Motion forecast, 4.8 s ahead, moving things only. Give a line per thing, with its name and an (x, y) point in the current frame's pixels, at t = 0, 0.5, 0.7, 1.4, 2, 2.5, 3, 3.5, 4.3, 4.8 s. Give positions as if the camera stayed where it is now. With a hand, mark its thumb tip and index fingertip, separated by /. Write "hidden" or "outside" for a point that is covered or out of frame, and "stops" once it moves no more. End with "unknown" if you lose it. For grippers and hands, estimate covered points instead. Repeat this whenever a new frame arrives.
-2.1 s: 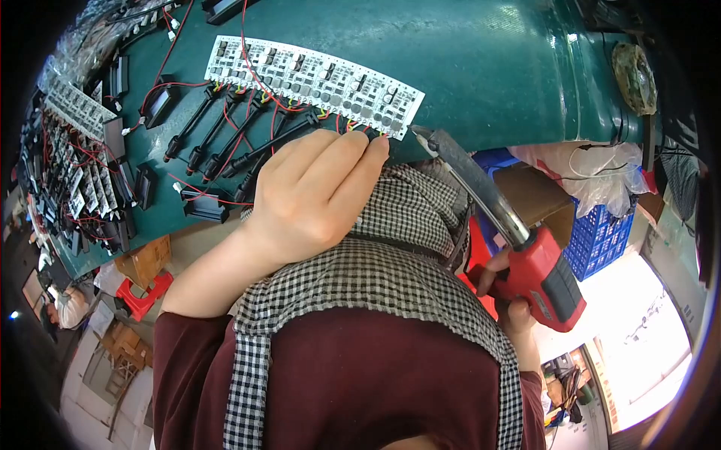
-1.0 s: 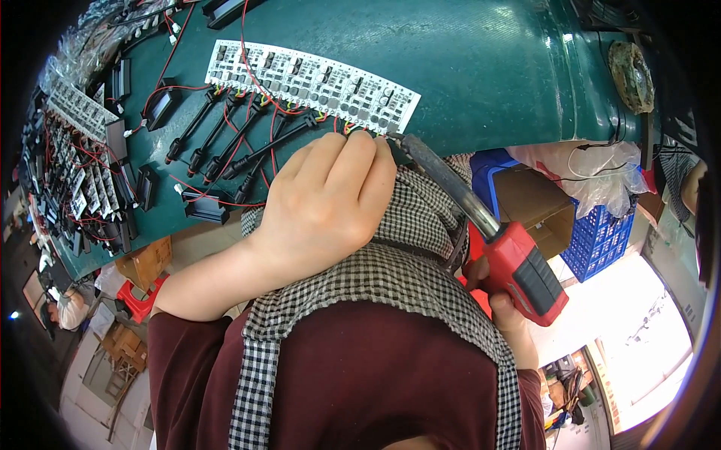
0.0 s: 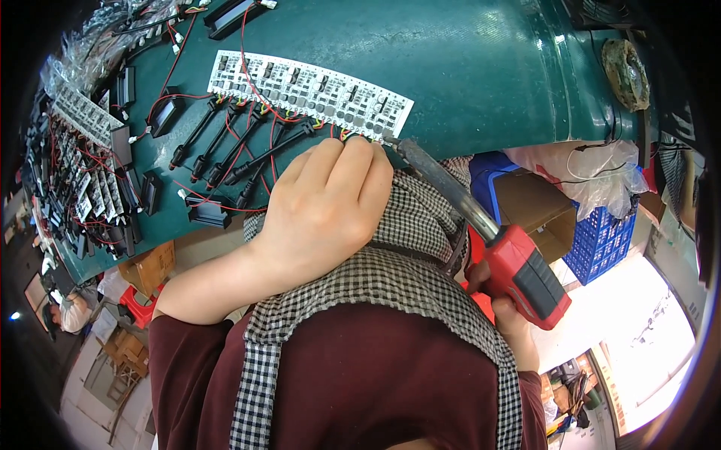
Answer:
red soldering gun: (513, 259) (519, 261) (532, 259) (551, 243) (563, 245) (588, 259) (609, 286) (605, 292) (601, 277) (599, 282)
white circuit board strip with attached wires and housings: (312, 92) (312, 92) (312, 92) (312, 92) (310, 92) (310, 108) (471, 43) outside outside outside
left hand: (361, 180)/(368, 154) (360, 175)/(366, 157) (361, 175)/(368, 157) (361, 175)/(367, 156) (359, 168)/(381, 130) (301, 129)/(309, 92) (309, 274)/(142, 230) outside (198, 49)/(190, 45) (370, 95)/(357, 80)
right hand: (476, 308)/(478, 258) (487, 311)/(489, 249) (504, 310)/(499, 241) (542, 298)/(504, 236) (553, 295)/(535, 226) (576, 294)/(571, 242) (598, 311)/(599, 266) (592, 310)/(593, 274) (586, 300)/(586, 260) (586, 307)/(583, 266)

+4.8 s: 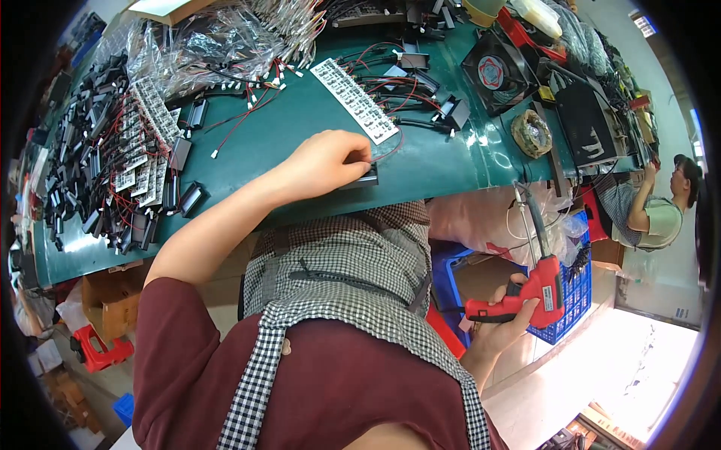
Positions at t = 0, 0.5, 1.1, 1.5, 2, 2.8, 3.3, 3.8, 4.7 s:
red soldering gun: (543, 278) (547, 283) (504, 153) (480, 153) (476, 151) (482, 81) (406, 100) (402, 101) (444, 173)
white circuit board strip with attached wires and housings: (355, 100) (352, 101) (374, 153) (367, 148) stops
black cable with multicolored wire ends: hidden hidden hidden hidden hidden (335, 142) (328, 146) (329, 145) (257, 164)
left hand: (367, 167)/(360, 158) (389, 104)/(397, 67) (417, 165)/(417, 124) (243, 105)/(246, 92) (221, 20)/(222, 11) (344, 137)/(345, 145) (338, 146)/(336, 149) (341, 141)/(340, 150) (315, 150)/(317, 140)
right hand: (539, 298)/(527, 274) (539, 302)/(529, 278) (522, 178)/(489, 147) (502, 171)/(469, 148) (495, 169)/(463, 144) (406, 141)/(431, 91) (351, 141)/(375, 111) (351, 144)/(369, 112) (421, 201)/(416, 201)

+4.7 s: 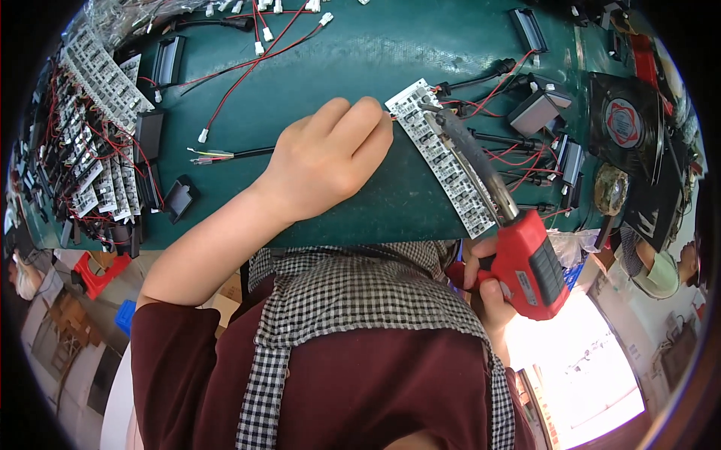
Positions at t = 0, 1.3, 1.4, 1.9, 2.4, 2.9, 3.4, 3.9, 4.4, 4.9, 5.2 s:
red soldering gun: (523, 245) (505, 248) (507, 250) (510, 252) (513, 257) (499, 246) (505, 255) (510, 263) (533, 258) (519, 268) (516, 267)
black cable with multicolored wire ends: (270, 151) (274, 154) (274, 154) (273, 155) (275, 154) (277, 157) (277, 157) (278, 154) (281, 158) (296, 169) (299, 169)
left hand: (365, 133)/(373, 124) (363, 145)/(383, 118) (366, 144)/(382, 119) (367, 139)/(368, 133) (368, 140)/(374, 128) (368, 146)/(388, 119) (367, 147)/(387, 121) (371, 148)/(392, 124) (394, 136)/(398, 130) (396, 136)/(398, 132) (402, 145)/(401, 139)
right hand: (488, 288)/(476, 242) (460, 284)/(462, 248) (461, 286)/(463, 243) (459, 287)/(468, 232) (479, 292)/(474, 243) (449, 287)/(475, 236) (469, 285)/(463, 235) (481, 298)/(469, 247) (507, 299)/(498, 240) (489, 305)/(474, 248) (489, 303)/(473, 255)

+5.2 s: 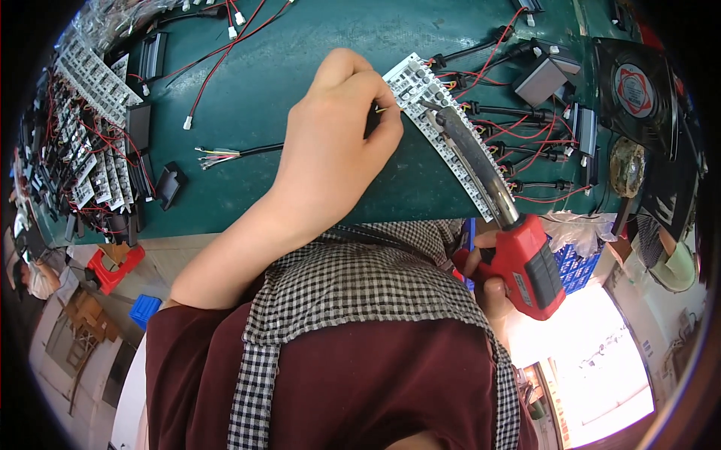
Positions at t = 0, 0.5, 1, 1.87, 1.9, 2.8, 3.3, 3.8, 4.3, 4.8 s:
red soldering gun: (524, 250) (511, 241) (510, 240) (505, 244) (504, 243) (518, 249) (511, 243) (517, 249) stops
left hand: (387, 115)/(384, 109) (383, 108)/(378, 102) (383, 108)/(377, 105) (383, 108)/(379, 105) (383, 108)/(380, 105) (381, 109)/(375, 106) stops
right hand: (492, 290)/(477, 237) (464, 280)/(469, 242) (468, 279)/(470, 241) (451, 278)/(480, 227) (452, 278)/(483, 227) (472, 280)/(469, 244) (466, 281)/(474, 234) (484, 282)/(480, 229) (486, 284)/(477, 231) (478, 286)/(482, 228)

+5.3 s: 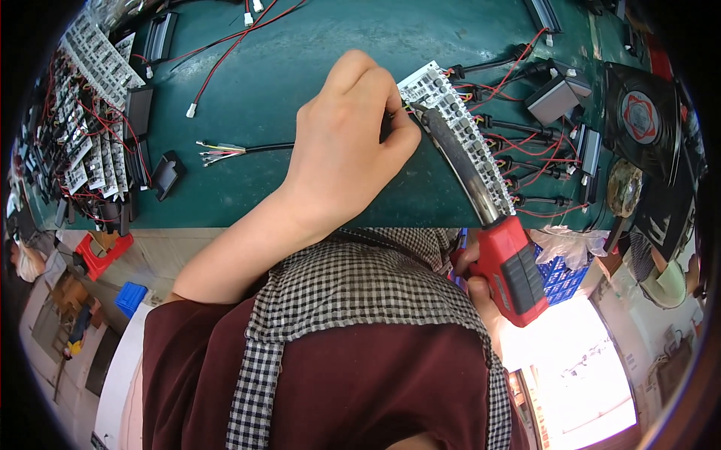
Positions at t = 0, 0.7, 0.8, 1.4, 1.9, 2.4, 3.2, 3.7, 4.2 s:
red soldering gun: (505, 251) (505, 255) (499, 251) (520, 264) (525, 261) stops
black cable with multicolored wire ends: (290, 145) (290, 145) (291, 145) (289, 145) (272, 146) (302, 136) stops
black cable with multicolored wire ends: hidden hidden hidden hidden hidden hidden hidden outside (283, 91)
short black plug cable with red wires: outside outside outside outside outside (196, 4) (179, 14) (174, 34) (174, 34)
left hand: (388, 114)/(384, 108) (388, 113)/(384, 107) (388, 112)/(384, 109) (386, 110)/(382, 106) (383, 97)/(378, 90) (224, 20)/outside (190, 47)/(202, 34) outside (244, 137)/(236, 123)
right hand: (444, 284)/(481, 233) (447, 285)/(485, 235) (442, 279)/(479, 233) (480, 299)/(484, 237) (484, 290)/(493, 242) (496, 284)/(497, 237) (501, 285)/(501, 237) (500, 291)/(493, 240) (491, 281)/(502, 238)

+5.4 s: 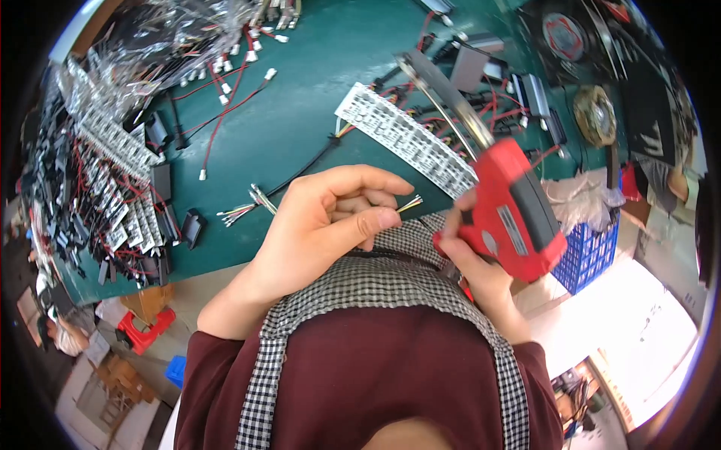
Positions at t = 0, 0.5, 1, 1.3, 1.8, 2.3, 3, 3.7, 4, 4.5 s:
red soldering gun: (507, 191) (500, 174) (502, 173) (498, 169) (497, 161) (493, 165) (480, 161) (527, 187) (525, 222) (498, 226)
black cable with multicolored wire ends: (274, 209) (289, 216) (293, 215) (293, 215) (295, 214) (292, 205) (291, 207) (236, 177) (273, 176) (276, 179)
left hand: (390, 219)/(400, 190) (402, 223)/(402, 216) (399, 216)/(401, 210) (394, 205)/(397, 202) (394, 205)/(399, 192) (401, 211)/(398, 195) (390, 200)/(392, 199) (327, 155)/(336, 146) (351, 151)/(353, 148) (351, 158)/(351, 157)
right hand: (436, 247)/(456, 192) (426, 222)/(443, 174) (423, 224)/(441, 175) (422, 220)/(441, 169) (420, 214)/(443, 166) (414, 208)/(438, 167) (411, 200)/(441, 147) (464, 229)/(478, 178) (474, 269)/(475, 222) (465, 272)/(462, 232)

